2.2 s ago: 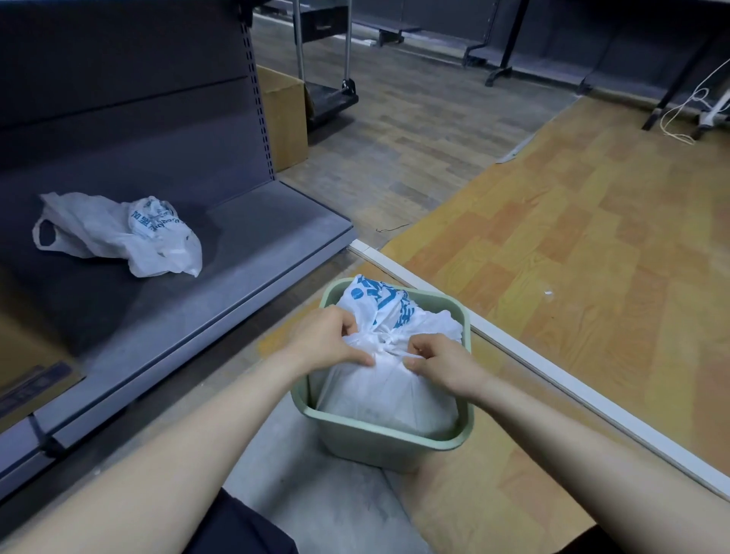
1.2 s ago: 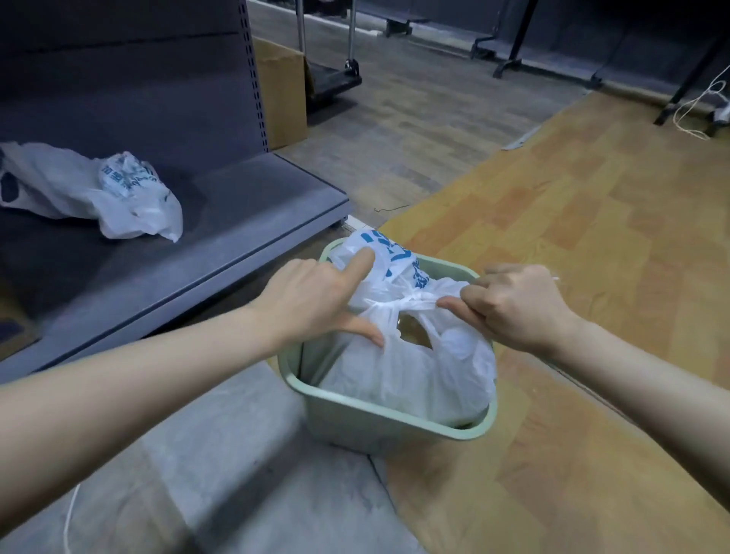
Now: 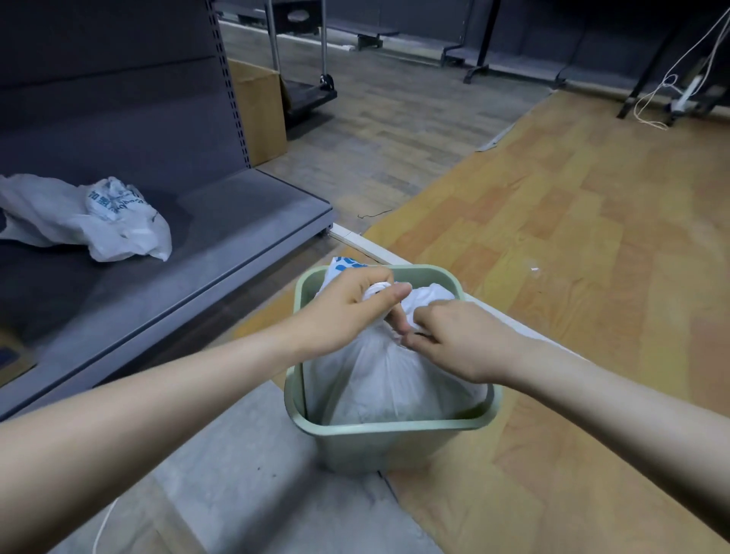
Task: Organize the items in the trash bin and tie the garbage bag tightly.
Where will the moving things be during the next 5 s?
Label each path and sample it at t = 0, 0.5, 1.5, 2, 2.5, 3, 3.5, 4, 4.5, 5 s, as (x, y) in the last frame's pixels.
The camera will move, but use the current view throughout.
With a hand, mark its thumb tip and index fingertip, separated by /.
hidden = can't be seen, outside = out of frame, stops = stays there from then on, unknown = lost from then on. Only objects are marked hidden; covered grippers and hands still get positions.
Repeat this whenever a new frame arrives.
filled white garbage bag with blue print: (388, 360) (384, 359) (361, 356) (360, 356) (355, 357) (360, 363) (354, 359) stops
left hand: (408, 286)/(391, 317) (394, 293)/(397, 286) (345, 289)/(341, 309) (343, 289)/(339, 312) (343, 290)/(334, 310) (362, 299)/(360, 313) (373, 278)/(374, 290) (379, 313)/(375, 276) (347, 307)/(340, 281) (346, 302)/(333, 274)
right hand: (394, 327)/(435, 339) (410, 322)/(426, 335) (385, 303)/(389, 331) (368, 296)/(357, 302) (361, 302)/(348, 305) (374, 311)/(351, 310) (372, 301)/(359, 313) (371, 290)/(362, 317) (355, 303)/(352, 306) (346, 304)/(349, 300)

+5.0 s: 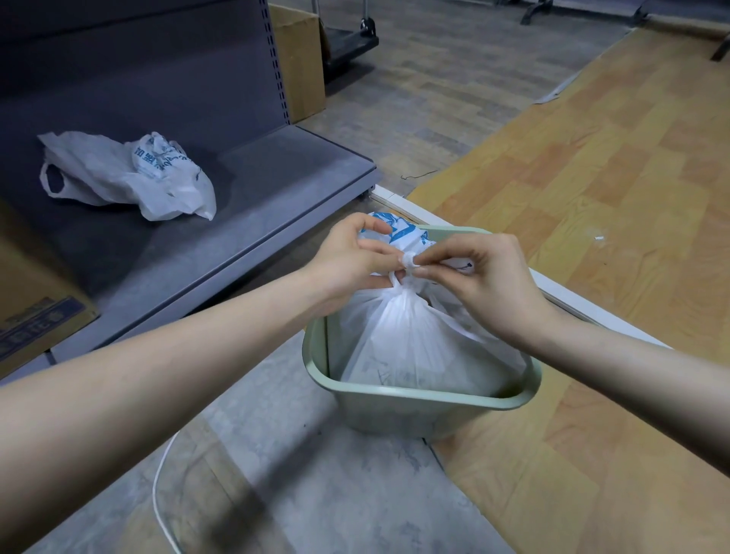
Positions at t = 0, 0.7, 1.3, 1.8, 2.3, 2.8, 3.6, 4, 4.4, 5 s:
left hand: (406, 265)/(392, 233) (415, 260)/(398, 231) (428, 263)/(421, 235) (419, 275)/(430, 263) (410, 271)/(418, 267) (391, 273)/(380, 285) (389, 282)/(375, 297) (397, 280)/(390, 280) (374, 277)/(377, 286) (379, 271)/(386, 289)
right hand: (410, 266)/(411, 262) (400, 284)/(410, 278) (422, 268)/(429, 271) (426, 268)/(433, 273) (422, 288)/(431, 271) (460, 297)/(463, 307) (526, 296)/(518, 319) (428, 303)/(465, 303) (423, 292)/(468, 319) (449, 303)/(498, 325)

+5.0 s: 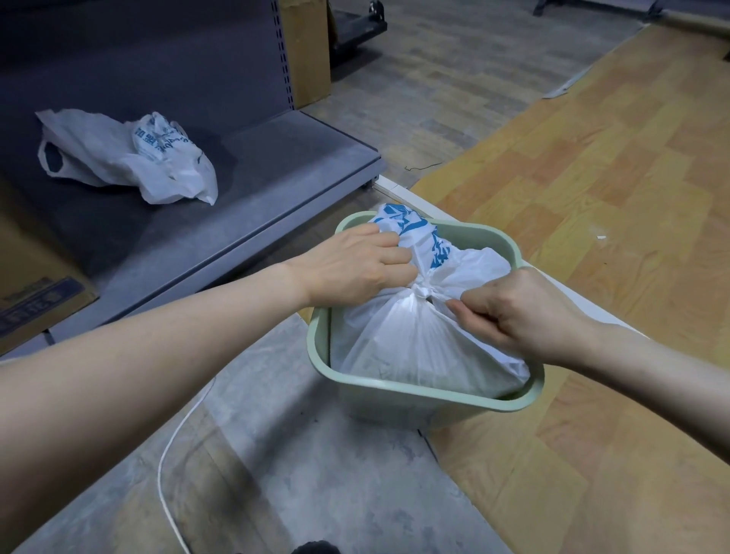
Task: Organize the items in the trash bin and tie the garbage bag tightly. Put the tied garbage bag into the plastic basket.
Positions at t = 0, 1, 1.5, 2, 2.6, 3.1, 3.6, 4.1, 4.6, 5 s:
filled white garbage bag with blue print: (422, 318) (410, 313) (419, 319) (414, 307) (447, 237) (452, 216) (471, 171) outside hidden hidden
light green plastic trash bin: (422, 352) (422, 352) (422, 352) (423, 355) (444, 286) (435, 294) stops
left hand: (383, 263)/(388, 281) (409, 226)/(396, 221) (404, 195)/(397, 189) (349, 381)/(330, 363) (367, 260)/(372, 261) (409, 270)/(399, 266) (358, 276)/(407, 255) (348, 259)/(392, 210) unknown
right hand: (452, 297)/(501, 321) (429, 290)/(432, 274) (423, 276)/(410, 271) (428, 267)/(419, 262) (470, 205)/(463, 202) (470, 174)/(463, 164) (505, 82)/(492, 73) outside unknown

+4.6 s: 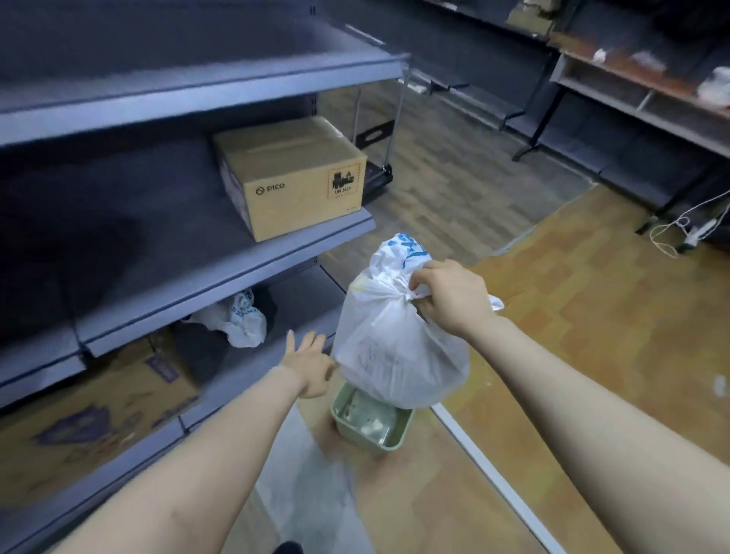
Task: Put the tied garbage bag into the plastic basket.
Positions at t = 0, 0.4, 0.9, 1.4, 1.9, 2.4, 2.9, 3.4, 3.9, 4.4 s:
filled white garbage bag with blue print: (401, 331) (378, 353) hidden hidden hidden hidden hidden hidden hidden hidden
left hand: (318, 377)/(325, 373) (199, 392)/(217, 369) unknown
right hand: (415, 292)/(409, 283) (391, 236)/(363, 226) outside unknown

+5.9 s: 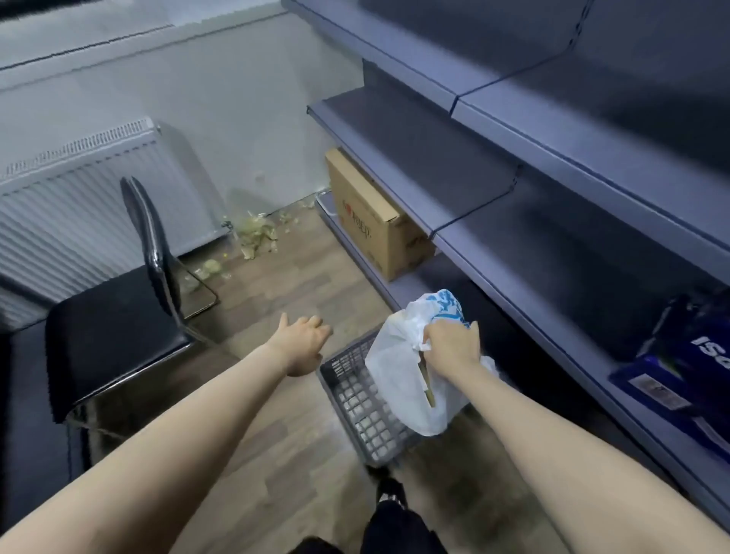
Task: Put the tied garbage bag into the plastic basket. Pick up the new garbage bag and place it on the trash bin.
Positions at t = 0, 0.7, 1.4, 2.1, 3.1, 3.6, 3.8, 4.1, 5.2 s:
left hand: (319, 353)/(327, 329) (362, 327)/(373, 320) (386, 358)/(394, 353) (402, 367)/(410, 361) (478, 481)/(491, 470) outside outside unknown
right hand: (433, 343)/(430, 342) (422, 350)/(420, 350) (428, 370)/(431, 369) (439, 379)/(452, 371) outside outside outside unknown

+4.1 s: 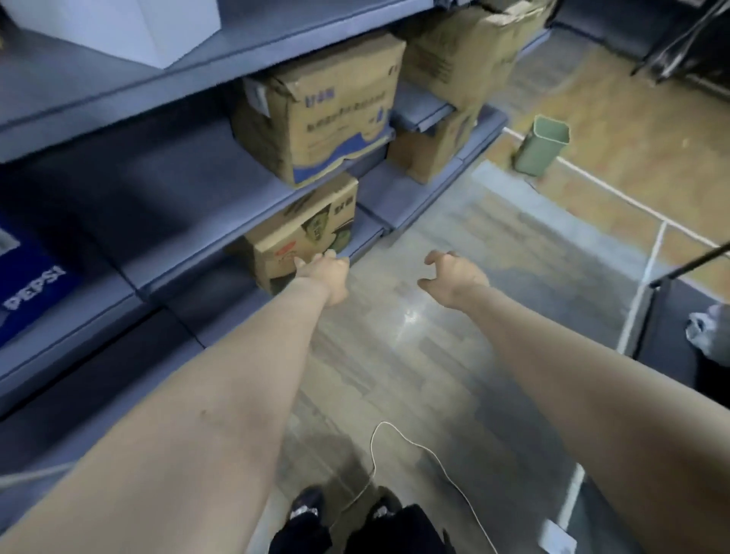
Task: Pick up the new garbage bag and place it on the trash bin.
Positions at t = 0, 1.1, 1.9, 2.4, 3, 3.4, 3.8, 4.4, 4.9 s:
left hand: (337, 284)/(340, 268) (578, 152)/(587, 135) (634, 115)/(640, 105) (647, 92)/(648, 84) (604, 57)/(600, 51) (600, 47)/(595, 42) (584, 44)/(577, 39) (561, 49)/(552, 48) (521, 93)/(516, 91)
right hand: (420, 277)/(429, 258) (679, 188)/(686, 184) (728, 142)/outside (729, 113)/(729, 113) (679, 69)/(679, 66) (664, 52)/(662, 51) (635, 43)/(629, 41) (601, 41)/(596, 41) (554, 95)/(548, 95)

